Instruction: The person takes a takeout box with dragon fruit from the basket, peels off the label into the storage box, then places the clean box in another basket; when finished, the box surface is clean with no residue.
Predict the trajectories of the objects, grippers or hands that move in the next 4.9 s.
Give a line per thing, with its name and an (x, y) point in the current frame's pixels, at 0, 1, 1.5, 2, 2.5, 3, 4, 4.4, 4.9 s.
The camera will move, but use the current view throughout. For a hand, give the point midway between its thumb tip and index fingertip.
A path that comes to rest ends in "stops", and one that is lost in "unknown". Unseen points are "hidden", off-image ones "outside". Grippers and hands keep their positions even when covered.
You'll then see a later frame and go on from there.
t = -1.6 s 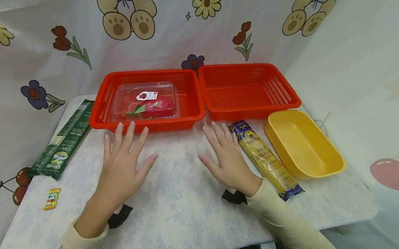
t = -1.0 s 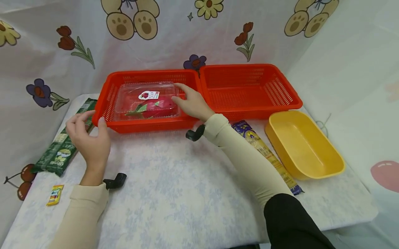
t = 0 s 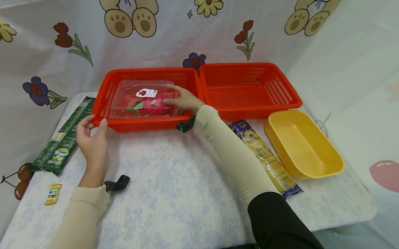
clear plastic takeout box with dragon fruit: (145, 100) (151, 95) (155, 86) (158, 87) (161, 109) (184, 147) (194, 168) stops
white fruit label sticker: (147, 93) (153, 86) (159, 75) (165, 75) (170, 100) (190, 137) (197, 159) stops
left hand: (99, 117) (97, 115) (98, 115) (98, 116) (98, 115) (99, 115) (97, 115) (98, 117) (128, 143)
right hand: (167, 92) (178, 83) (185, 79) (197, 83) (208, 108) (230, 142) (230, 162) stops

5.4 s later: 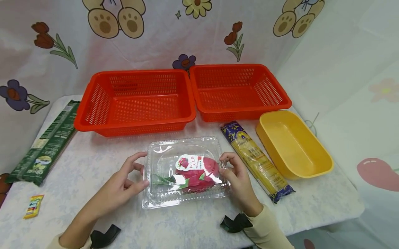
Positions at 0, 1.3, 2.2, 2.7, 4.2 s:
white fruit label sticker: (189, 163) (186, 163) (185, 163) (184, 164) (288, 143)
right hand: (224, 164) (200, 166) (197, 165) (194, 162) (299, 146)

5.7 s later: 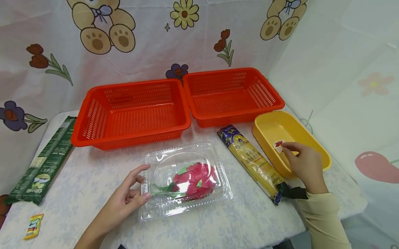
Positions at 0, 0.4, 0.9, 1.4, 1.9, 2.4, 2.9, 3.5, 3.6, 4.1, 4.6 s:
clear plastic takeout box with dragon fruit: (185, 181) (185, 181) (184, 181) (184, 180) (184, 181) (184, 180) (184, 180) (186, 185) (187, 185) (186, 182) (184, 165)
right hand: (286, 147) (286, 148) (285, 149) (293, 142) (303, 120) (286, 105) (279, 106) (279, 106) stops

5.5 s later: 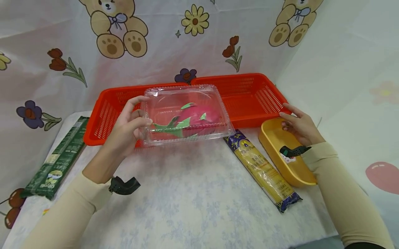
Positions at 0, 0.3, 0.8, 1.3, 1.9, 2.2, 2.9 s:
clear plastic takeout box with dragon fruit: (186, 115) (194, 105) (212, 94) (230, 90) (241, 91) (242, 94) (241, 98)
left hand: (151, 108) (162, 97) (184, 83) (205, 78) (222, 79) (225, 82) (223, 89)

